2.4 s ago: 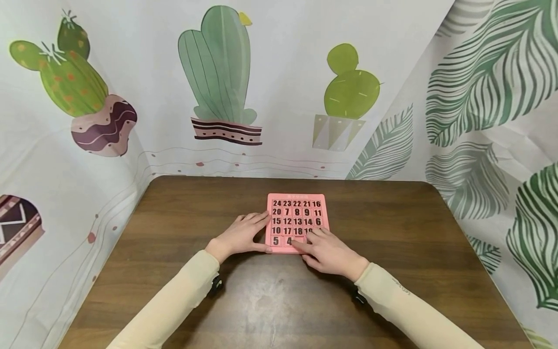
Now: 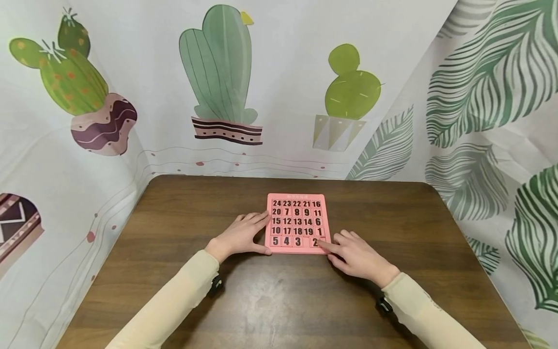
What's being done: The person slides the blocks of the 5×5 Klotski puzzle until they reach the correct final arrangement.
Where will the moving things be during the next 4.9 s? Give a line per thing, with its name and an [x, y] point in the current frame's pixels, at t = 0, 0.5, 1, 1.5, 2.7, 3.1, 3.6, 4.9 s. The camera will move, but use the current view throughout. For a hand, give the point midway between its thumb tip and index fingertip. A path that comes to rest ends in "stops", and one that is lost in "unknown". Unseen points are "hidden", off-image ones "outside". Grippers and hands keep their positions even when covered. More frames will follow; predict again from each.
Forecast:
pink tile number 1: [320, 232] [320, 232] [319, 233] [320, 243] stops
right hand: [324, 250] [318, 248] [326, 244] [327, 250] [326, 243] [324, 227] [324, 227] [322, 219]

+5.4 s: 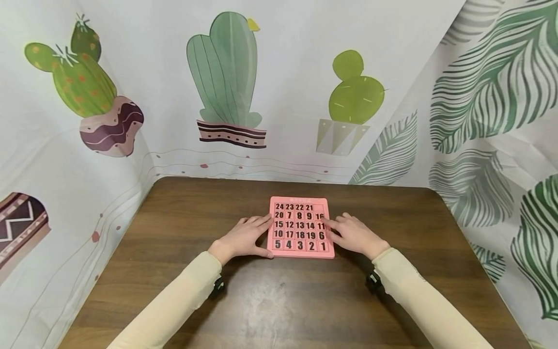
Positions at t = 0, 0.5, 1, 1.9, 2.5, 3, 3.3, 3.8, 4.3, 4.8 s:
right hand: [326, 227] [314, 217] [321, 218] [315, 215] [304, 215] [312, 216] [314, 216] [301, 214] [296, 215] [304, 215]

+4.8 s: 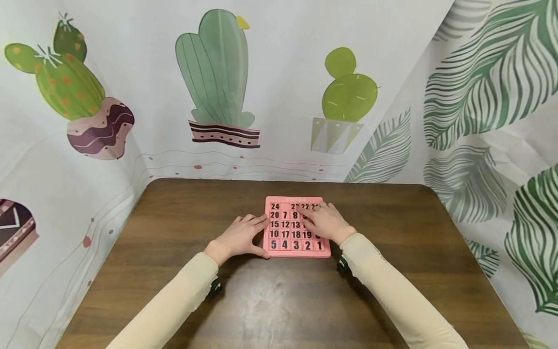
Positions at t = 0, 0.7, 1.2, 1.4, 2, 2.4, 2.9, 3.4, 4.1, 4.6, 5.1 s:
pink tile number 24: [275, 207] [275, 207] [275, 206] [280, 206] [286, 206] stops
right hand: [300, 214] [288, 214] [280, 215] [285, 214] [292, 215] [282, 221] [279, 222] [280, 217] [283, 222] [282, 233] [281, 225]

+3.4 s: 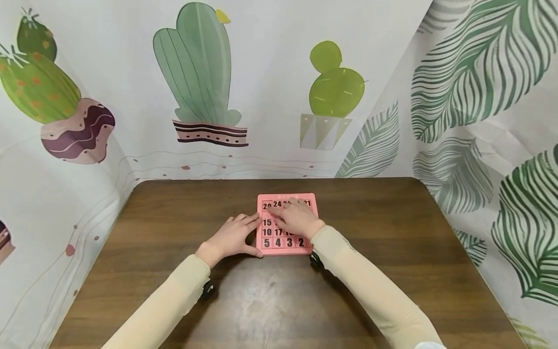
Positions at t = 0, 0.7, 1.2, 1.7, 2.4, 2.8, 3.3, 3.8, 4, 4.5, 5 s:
right hand: [271, 216] [274, 221] [273, 232] [273, 224] [272, 226] [274, 243] [275, 236] [274, 234] [273, 243] [273, 250] [274, 242]

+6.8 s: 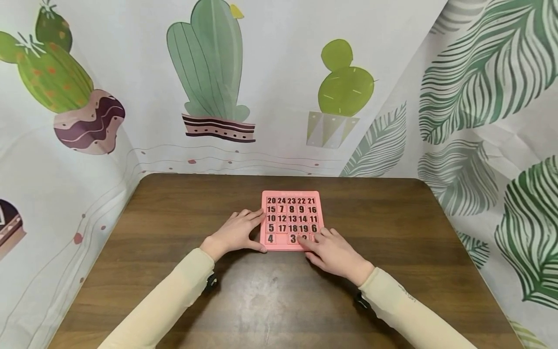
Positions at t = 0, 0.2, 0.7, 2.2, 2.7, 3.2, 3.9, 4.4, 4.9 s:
pink tile number 1: hidden hidden hidden hidden [316, 240] [312, 239] [304, 240] stops
pink tile number 2: [304, 239] [304, 239] hidden [294, 239] stops
pink tile number 3: [293, 238] [290, 239] [283, 238] stops
right hand: [302, 248] [300, 248] [293, 249] [302, 250] [322, 248] [320, 250] [314, 245] [321, 240] [322, 249]

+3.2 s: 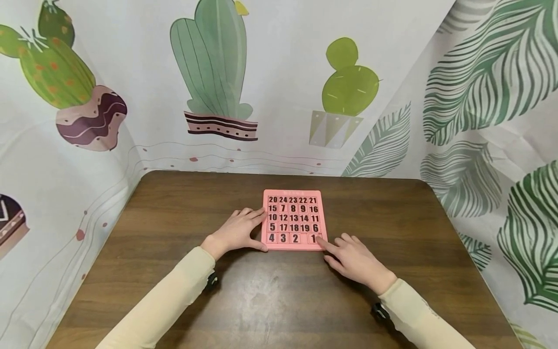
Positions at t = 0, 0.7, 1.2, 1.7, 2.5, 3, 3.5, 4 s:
right hand: [321, 250] [315, 245] [323, 239] [324, 249] [321, 228] [322, 235] [323, 236] [321, 219]

